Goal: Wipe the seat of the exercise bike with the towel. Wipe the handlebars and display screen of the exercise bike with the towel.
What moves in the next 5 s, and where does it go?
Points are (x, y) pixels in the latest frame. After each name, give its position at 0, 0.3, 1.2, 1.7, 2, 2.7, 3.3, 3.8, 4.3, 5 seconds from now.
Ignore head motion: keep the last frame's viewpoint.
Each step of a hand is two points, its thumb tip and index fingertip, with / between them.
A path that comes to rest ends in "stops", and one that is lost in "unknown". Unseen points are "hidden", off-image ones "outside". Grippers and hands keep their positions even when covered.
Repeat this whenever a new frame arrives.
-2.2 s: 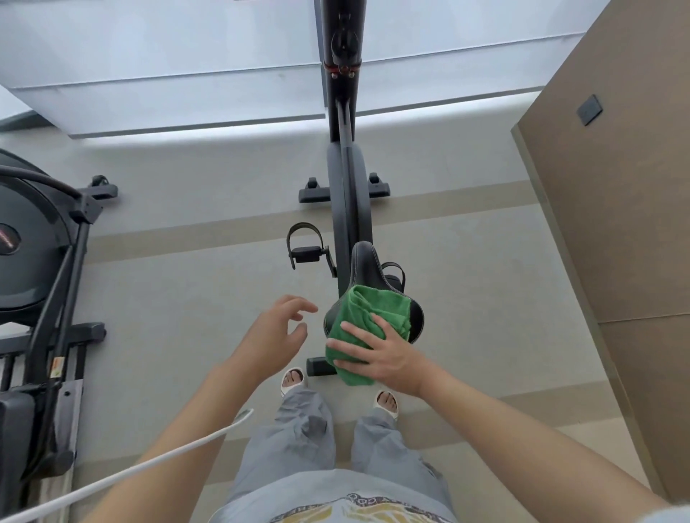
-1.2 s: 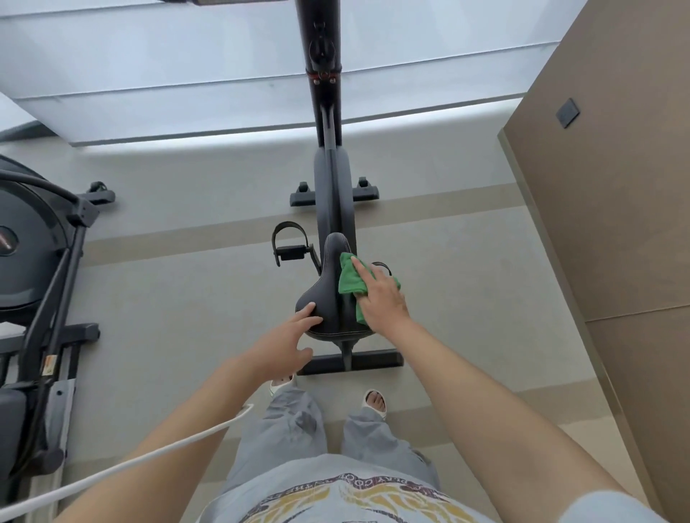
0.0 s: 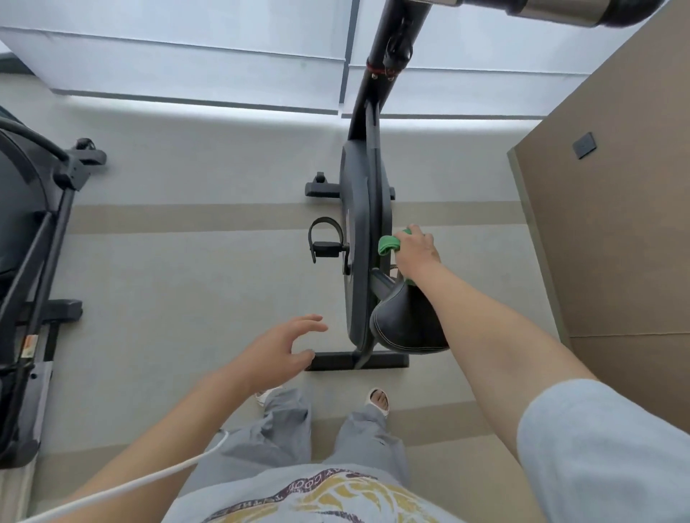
green towel: (395, 243) (415, 274) (410, 260) (397, 161) (369, 115) outside outside outside outside outside
left hand: (309, 350)/(327, 328) (278, 334)/(296, 315) (299, 203)/(325, 190) (308, 1)/outside outside outside outside outside outside outside
right hand: (407, 251)/(398, 239) (402, 293)/(395, 255) (402, 266)/(398, 239) (401, 173)/(414, 130) (373, 138)/(378, 89) outside outside outside outside outside

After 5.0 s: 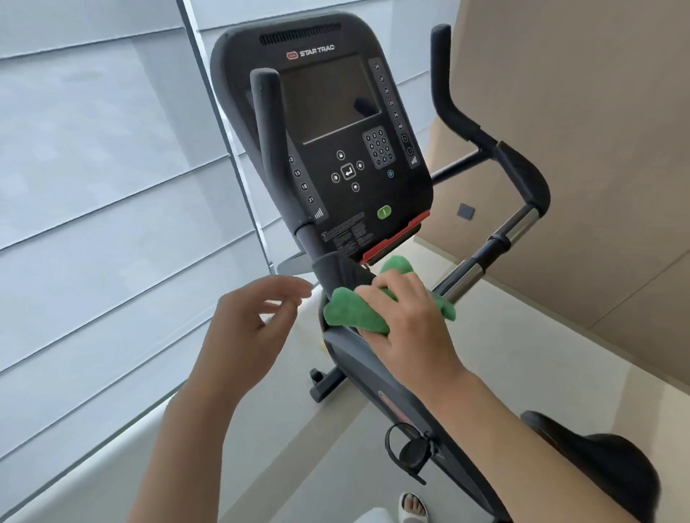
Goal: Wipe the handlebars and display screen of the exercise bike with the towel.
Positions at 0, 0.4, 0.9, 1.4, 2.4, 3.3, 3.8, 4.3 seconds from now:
green towel: (382, 302) (398, 319) (380, 277) (415, 363) (377, 299) (367, 296) (320, 285) (354, 314)
left hand: (289, 300)/(311, 294) (319, 308)/(336, 291) (308, 291)/(334, 278) (312, 293)/(339, 285) (352, 316)/(357, 298) (348, 326)/(351, 300) (258, 349)/(274, 346) (267, 357)/(284, 358)
right hand: (362, 319)/(361, 293) (378, 339)/(369, 310) (360, 276)/(359, 241) (396, 325)/(426, 282) (358, 264)/(353, 229) (365, 272)/(355, 241) (328, 311)/(308, 276) (363, 343)/(342, 330)

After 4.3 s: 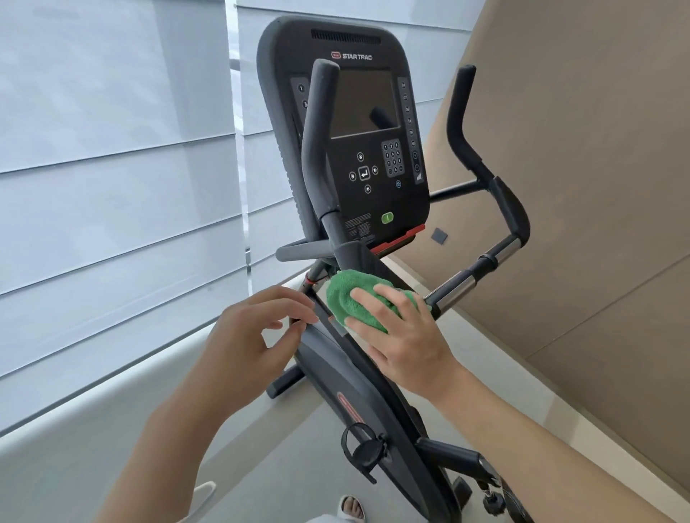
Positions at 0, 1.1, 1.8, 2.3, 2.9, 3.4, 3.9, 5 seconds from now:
green towel: (367, 301) (370, 302) (358, 224) (316, 199) (352, 247) (316, 220) (323, 209) (360, 240)
left hand: (296, 324)/(317, 325) (306, 281)/(334, 271) (300, 230)/(321, 222) (270, 208)/(291, 204) (265, 232)/(287, 228) (273, 234)/(299, 230) (259, 249)/(287, 242) (308, 246)/(336, 242)
right hand: (371, 329)/(354, 314) (378, 318)/(350, 313) (370, 230)/(344, 205) (325, 209)/(299, 178) (362, 258)/(337, 238) (318, 241)/(305, 222) (276, 215)/(293, 211) (359, 239)/(345, 221)

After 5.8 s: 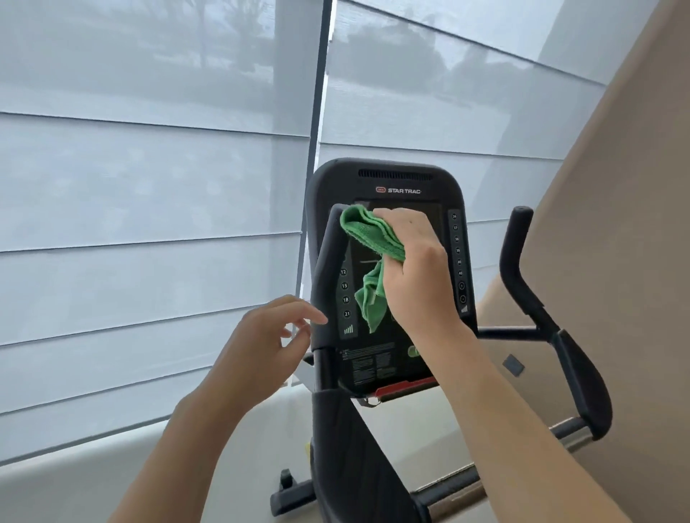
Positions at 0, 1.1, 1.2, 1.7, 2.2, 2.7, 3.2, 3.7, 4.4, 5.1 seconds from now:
green towel: (373, 257) (325, 232) (322, 236) (324, 229) (322, 231) (311, 302) (319, 261) (368, 280) (356, 316) (363, 370)
left hand: (304, 328)/(326, 327) (321, 301)/(294, 310) (321, 301)/(297, 312) (317, 302)/(298, 312) (280, 333)/(284, 345) (257, 310)/(263, 316) (265, 310)/(271, 315) (268, 294)/(279, 296) (311, 300)/(326, 264) (287, 298)/(315, 300)
right hand: (393, 254)/(379, 215) (322, 198)/(327, 205) (325, 209)/(327, 209) (320, 193)/(325, 195) (321, 259)/(315, 217) (309, 341)/(296, 310) (321, 296)/(310, 262) (380, 294)/(363, 242) (379, 330)/(355, 278) (384, 381)/(346, 350)

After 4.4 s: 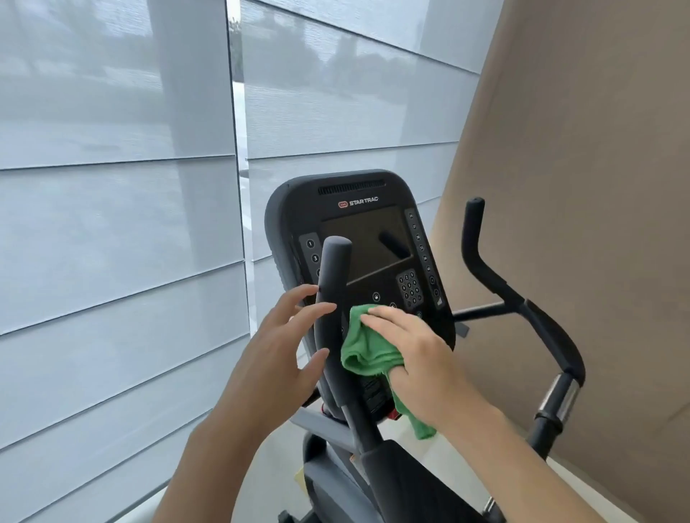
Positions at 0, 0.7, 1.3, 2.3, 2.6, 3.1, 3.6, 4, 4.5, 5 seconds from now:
green towel: (377, 354) (396, 407) (340, 359) outside (468, 520) outside outside outside outside outside
left hand: (326, 353)/(337, 309) (296, 357)/(333, 352) (270, 357)/(298, 357) (429, 436)/(449, 455) (430, 432)/(455, 442) (451, 465)/(472, 477) (410, 511)/(418, 488) (387, 481)/(411, 483) (278, 469)/(305, 474) (236, 522)/(268, 514)
right hand: (405, 361)/(364, 312) (420, 411)/(372, 391) (365, 405)/(325, 398) outside/(456, 481) outside/(424, 468) outside outside outside (377, 490)/(360, 469) outside/(394, 517)

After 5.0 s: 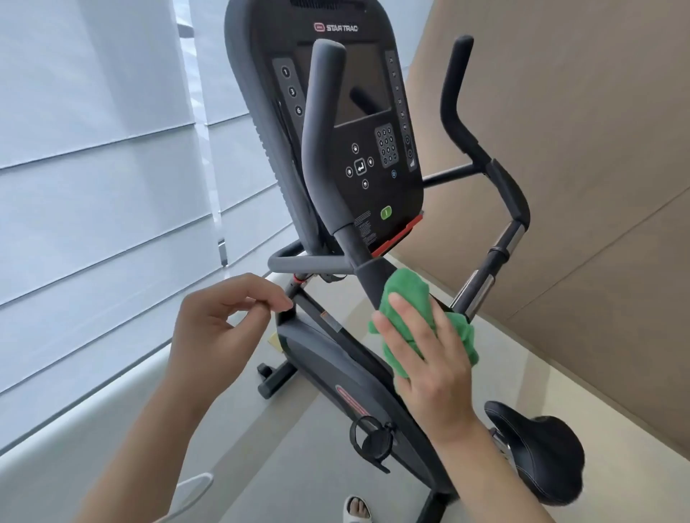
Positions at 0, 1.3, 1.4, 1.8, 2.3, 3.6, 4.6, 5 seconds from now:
green towel: (418, 322) (399, 330) (409, 339) (462, 349) (504, 317) (502, 257) (499, 269) (512, 248)
left hand: (255, 311)/(284, 301) (246, 366)/(278, 369) (253, 364)/(286, 368) (360, 335)/(396, 346) (457, 309)/(484, 314) (436, 289)/(459, 308) (442, 288)/(449, 305) (441, 287)/(446, 303)
right hand: (402, 329)/(386, 304) (380, 301)/(378, 295) (393, 316)/(388, 308) (450, 328)/(445, 305) (491, 304)/(504, 276) (503, 229)/(500, 239) (495, 248)/(486, 254) (511, 218)/(516, 236)

